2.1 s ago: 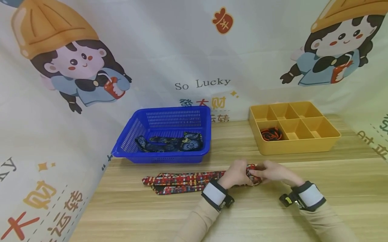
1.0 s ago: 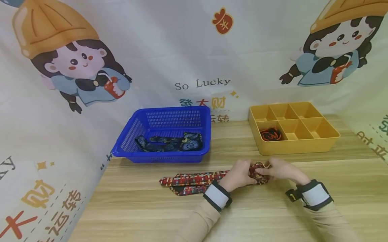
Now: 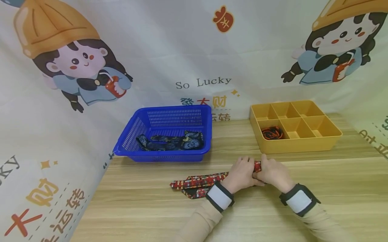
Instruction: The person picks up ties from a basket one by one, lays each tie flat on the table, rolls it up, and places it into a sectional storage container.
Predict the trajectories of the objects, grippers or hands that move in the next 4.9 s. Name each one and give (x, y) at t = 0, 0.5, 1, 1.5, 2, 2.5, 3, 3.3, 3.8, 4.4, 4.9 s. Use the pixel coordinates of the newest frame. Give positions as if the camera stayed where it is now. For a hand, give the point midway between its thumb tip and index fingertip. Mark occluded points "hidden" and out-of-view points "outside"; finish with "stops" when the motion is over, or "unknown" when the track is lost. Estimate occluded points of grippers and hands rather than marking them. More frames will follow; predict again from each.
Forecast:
red patterned tie: (216, 179) (217, 179) (216, 178) (241, 179) (217, 181) (253, 176) (250, 171) (255, 177) (245, 180) (252, 174) (250, 168)
left hand: (249, 170) (248, 172) (246, 171) (231, 178) (246, 173) (239, 175) (242, 172) (246, 170) (224, 177) (222, 172) (242, 166)
right hand: (249, 166) (248, 169) (244, 167) (247, 169) (246, 169) (247, 169) (246, 166) (247, 169) (248, 169) (257, 163) (244, 163)

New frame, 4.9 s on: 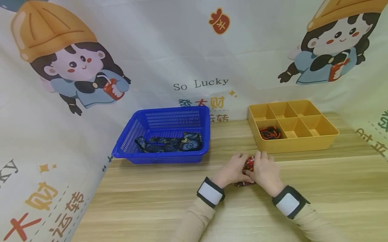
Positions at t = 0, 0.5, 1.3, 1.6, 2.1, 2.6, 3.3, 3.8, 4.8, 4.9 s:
red patterned tie: (249, 168) (249, 172) (246, 166) (244, 157) (247, 169) (247, 173) (293, 119) (288, 128) (295, 131) (295, 131)
left hand: (241, 166) (233, 165) (234, 162) (237, 156) (237, 164) (232, 154) (205, 141) (205, 141) (195, 130) (191, 132)
right hand: (243, 163) (244, 165) (244, 160) (240, 163) (235, 164) (237, 168) (282, 118) (278, 128) (265, 143) (266, 142)

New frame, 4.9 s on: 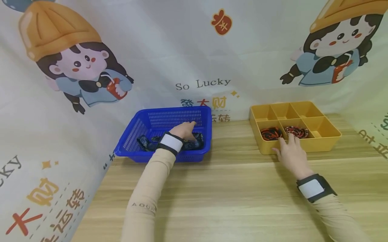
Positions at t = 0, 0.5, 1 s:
dark blue floral tie: (185, 145) (169, 142) hidden
left hand: (192, 131) (190, 138) (190, 115)
right hand: (267, 143) (267, 144) (255, 139)

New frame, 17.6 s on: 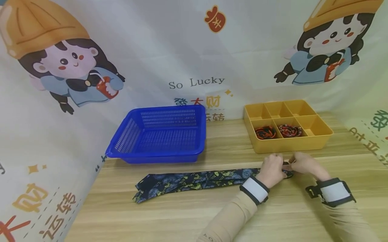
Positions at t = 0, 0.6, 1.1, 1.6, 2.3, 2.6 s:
dark blue floral tie: (209, 179) (209, 179) (207, 179) (206, 179) (201, 179) (202, 179)
left hand: (272, 166) (259, 185) (259, 174) (264, 168) (258, 171) (255, 172)
right hand: (275, 166) (272, 168) (266, 165) unknown

